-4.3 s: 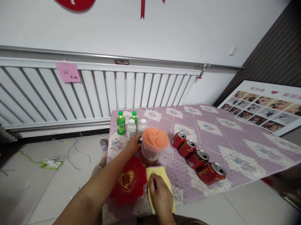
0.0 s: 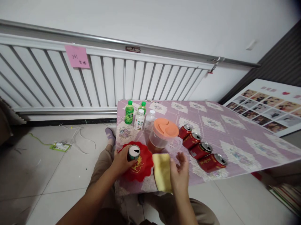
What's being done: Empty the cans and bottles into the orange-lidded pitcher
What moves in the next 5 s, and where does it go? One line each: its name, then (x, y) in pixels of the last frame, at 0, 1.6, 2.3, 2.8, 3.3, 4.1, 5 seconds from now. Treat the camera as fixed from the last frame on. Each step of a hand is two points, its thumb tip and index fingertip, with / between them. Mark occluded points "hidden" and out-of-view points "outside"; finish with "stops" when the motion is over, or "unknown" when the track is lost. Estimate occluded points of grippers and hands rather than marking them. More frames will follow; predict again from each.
clear pitcher with orange lid: (163, 135) (172, 145) (167, 156) (162, 156) stops
left hand: (135, 161)/(133, 146) (133, 160)/(132, 145) (130, 160)/(128, 141) (129, 161)/(128, 143) (130, 161)/(129, 144) stops
right hand: (171, 158)/(180, 151) (191, 135)/(194, 144) (177, 142)/(182, 148) (166, 141)/(171, 145) unknown

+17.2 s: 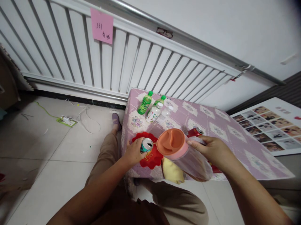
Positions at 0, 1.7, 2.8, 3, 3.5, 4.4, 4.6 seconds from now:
teal drink can: (146, 146) (148, 147) (148, 148) (148, 148) (153, 150) (212, 156) (205, 146)
clear pitcher with orange lid: hidden (188, 132) (176, 129) stops
left hand: (145, 153)/(145, 138) (146, 153)/(146, 139) (148, 153)/(147, 140) (146, 153)/(146, 141) (151, 154)/(149, 142) (206, 161)/(205, 146) (202, 151)/(199, 138)

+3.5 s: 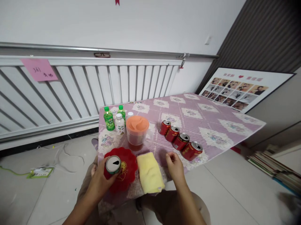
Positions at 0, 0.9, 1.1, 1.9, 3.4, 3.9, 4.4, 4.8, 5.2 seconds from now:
teal drink can: (113, 167) (170, 145) (166, 137) (158, 131) stops
clear bottle with white cap: (130, 116) (130, 116) (130, 116) (130, 116) (130, 116) (132, 115) (132, 114) (133, 100) (120, 138)
left hand: (115, 171)/(111, 158) (172, 151)/(166, 136) (168, 141)/(162, 131) (160, 134)/(154, 126) (136, 124)/(138, 116) (131, 114)/(135, 110) (131, 109)/(135, 104) (123, 96)/(125, 83) (100, 134)/(98, 121)

